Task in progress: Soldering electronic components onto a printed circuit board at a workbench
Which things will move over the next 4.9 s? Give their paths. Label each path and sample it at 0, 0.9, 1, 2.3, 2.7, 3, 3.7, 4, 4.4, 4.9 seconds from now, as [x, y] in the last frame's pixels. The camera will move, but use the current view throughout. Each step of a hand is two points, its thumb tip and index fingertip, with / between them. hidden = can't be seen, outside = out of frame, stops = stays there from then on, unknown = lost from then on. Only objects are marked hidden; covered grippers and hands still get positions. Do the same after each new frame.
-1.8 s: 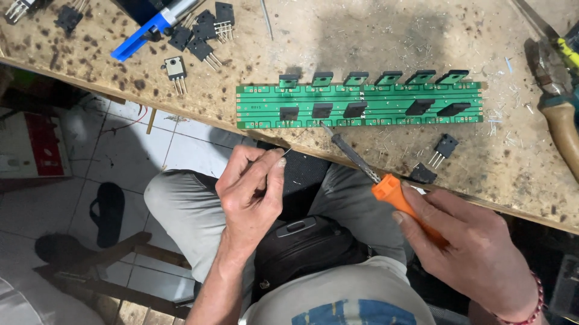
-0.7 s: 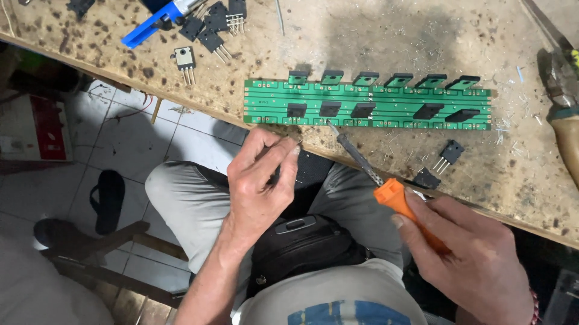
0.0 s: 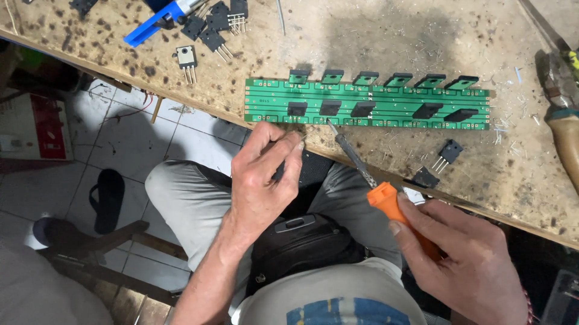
orange-handled soldering iron: [382, 195] [384, 195] [384, 195] [384, 196] [382, 196] [382, 196] [422, 194] [404, 188] [415, 196] [462, 188]
thin silver solder wire: [303, 136] [312, 130] [313, 130] [315, 130] [316, 129] [316, 129] [307, 163] [359, 210] [377, 227] [377, 226]
left hand: [297, 142]/[301, 137] [306, 135]/[309, 130] [307, 135]/[310, 131] [306, 137]/[310, 132] [309, 134]/[312, 131] [310, 133]/[311, 134] [301, 170]/[304, 165] [353, 211]/[358, 205] [375, 228]/[380, 224] [360, 231]/[366, 224]
right hand: [399, 227]/[399, 200] [399, 226]/[400, 199] [399, 226]/[399, 200] [401, 224]/[401, 202] [399, 224]/[398, 203] [398, 225]/[396, 204] [435, 224]/[450, 202] [403, 219]/[409, 195] [384, 221]/[394, 207] [417, 211]/[431, 198]

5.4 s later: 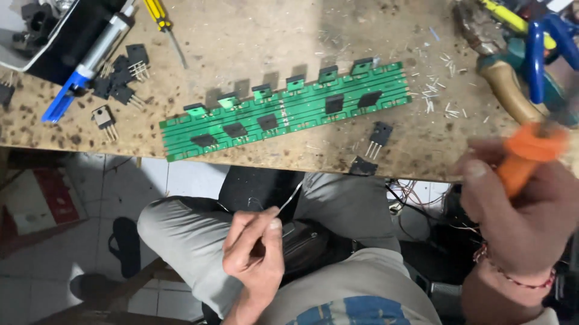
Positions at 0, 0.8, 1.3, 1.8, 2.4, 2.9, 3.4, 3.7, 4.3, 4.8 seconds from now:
orange-handled soldering iron: [538, 140] [446, 84] [428, 81] [426, 79] [438, 83] [441, 87] [474, 107] [411, 175] [423, 160] [481, 114]
thin silver solder wire: [284, 205] [326, 107] [321, 97] [321, 93] [321, 93] [322, 90] [320, 141] [359, 200] [365, 206] [317, 97]
left hand: [275, 220]/[274, 209] [325, 112]/[326, 86] [328, 113]/[313, 86] [328, 111]/[316, 92] [328, 109]/[313, 90] [328, 111]/[313, 90] [323, 148]/[301, 138] [361, 211]/[360, 198] [353, 217]/[356, 201] [326, 116]/[317, 91]
right hand: [476, 163]/[473, 142] [417, 117]/[414, 106] [407, 112]/[405, 92] [408, 112]/[404, 92] [413, 115]/[449, 138] [418, 118]/[450, 141] [439, 137]/[440, 111] [386, 212]/[384, 175] [383, 192]/[391, 169] [430, 138]/[442, 117]

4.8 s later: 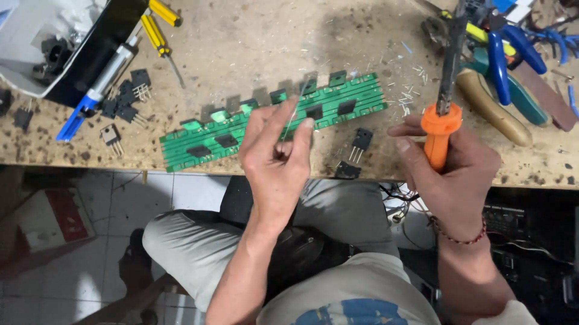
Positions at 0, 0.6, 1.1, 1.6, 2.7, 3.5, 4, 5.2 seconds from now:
orange-handled soldering iron: [442, 116] [442, 115] [439, 114] [442, 113] [397, 159] [415, 142] [415, 173] [396, 169]
thin silver solder wire: [295, 108] [321, 113] [321, 115] [323, 116] [351, 198] [300, 192] [295, 158] [293, 155]
left hand: [305, 125]/[294, 103] [310, 119]/[299, 99] [309, 120]/[299, 99] [308, 123]/[289, 94] [354, 226]/[350, 206] [297, 196]/[297, 198] [281, 173]/[285, 168] [282, 169]/[284, 162]
right hand: [401, 140]/[410, 121] [408, 138]/[413, 119] [406, 138]/[412, 118] [409, 138]/[413, 119] [361, 185]/[361, 176] [410, 168]/[412, 172] [425, 192]/[429, 170] [410, 187]/[407, 164]

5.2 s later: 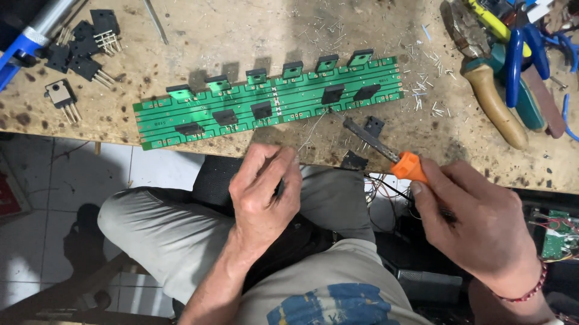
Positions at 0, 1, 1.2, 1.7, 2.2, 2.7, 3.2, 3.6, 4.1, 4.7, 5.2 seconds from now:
orange-handled soldering iron: [407, 166] [389, 181] [390, 182] [388, 182] [388, 184] [391, 185] [390, 183] [390, 183] [398, 189] [392, 183] [389, 184]
thin silver solder wire: [305, 143] [308, 134] [311, 134] [315, 131] [319, 128] [318, 128] [319, 127] [321, 124] [314, 130] [323, 124] [322, 120]
left hand: [290, 157]/[295, 150] [300, 146]/[304, 141] [301, 144]/[307, 139] [304, 141]/[310, 134] [306, 138]/[315, 133] [307, 139]/[314, 132] [308, 137]/[316, 128] [308, 135]/[319, 125] [304, 140]/[310, 133] [309, 135]/[319, 126] [309, 131]/[319, 120]
right hand: [420, 186]/[420, 162] [402, 209]/[407, 187] [402, 203]/[403, 181] [402, 206]/[401, 185] [403, 207]/[402, 190] [409, 206]/[409, 189] [409, 204]/[406, 186] [405, 205]/[405, 188] [417, 212]/[417, 192] [408, 206]/[408, 187] [409, 206]/[406, 188]

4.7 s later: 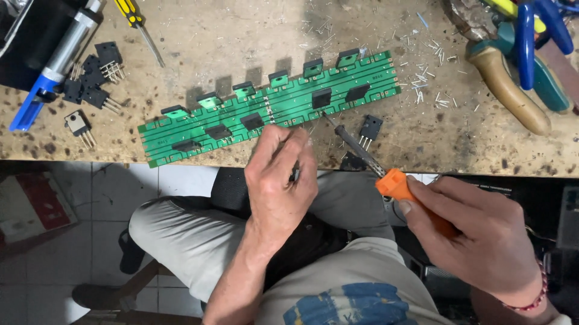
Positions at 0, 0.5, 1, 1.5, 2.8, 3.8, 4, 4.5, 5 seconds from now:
orange-handled soldering iron: [392, 183] [390, 184] [399, 184] [394, 182] [391, 181] [394, 186] [412, 188] [450, 168] [459, 166]
thin silver solder wire: [312, 130] [312, 126] [308, 130] [311, 128] [313, 123] [313, 127] [306, 141] [383, 208] [395, 208]
left hand: [299, 142]/[308, 133] [300, 138]/[308, 127] [295, 141]/[302, 132] [301, 138]/[308, 129] [302, 135]/[312, 124] [301, 137]/[310, 132] [297, 150]/[303, 144] [372, 211]/[377, 204] [383, 214]/[389, 205]
right hand: [410, 206]/[409, 187] [411, 206]/[407, 187] [416, 206]/[418, 188] [413, 202]/[411, 186] [411, 204]/[407, 184] [415, 209]/[411, 190] [432, 211]/[434, 191] [431, 204]/[437, 167] [416, 194]/[431, 176]

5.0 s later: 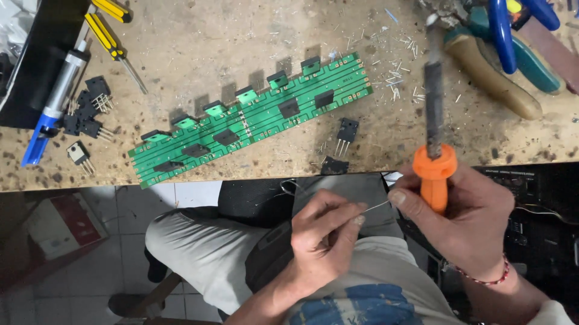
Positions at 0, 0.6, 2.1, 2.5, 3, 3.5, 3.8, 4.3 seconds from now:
orange-handled soldering iron: [434, 161] [438, 118] [351, 41] [403, 84] [415, 166] [411, 163] stops
thin silver solder wire: [372, 208] [313, 173] [304, 184] [299, 167] [302, 143] stops
left hand: [359, 215]/[364, 206] [297, 184]/[301, 179] [288, 196]/[292, 192] [282, 182]/[287, 179] [289, 160]/[294, 155] stops
right hand: [394, 192]/[408, 173] [400, 149]/[410, 135] [324, 91]/[333, 71] [385, 117]/[420, 140] [426, 189]/[431, 162] [425, 187]/[426, 157] [424, 188]/[425, 159] [428, 194]/[423, 156]

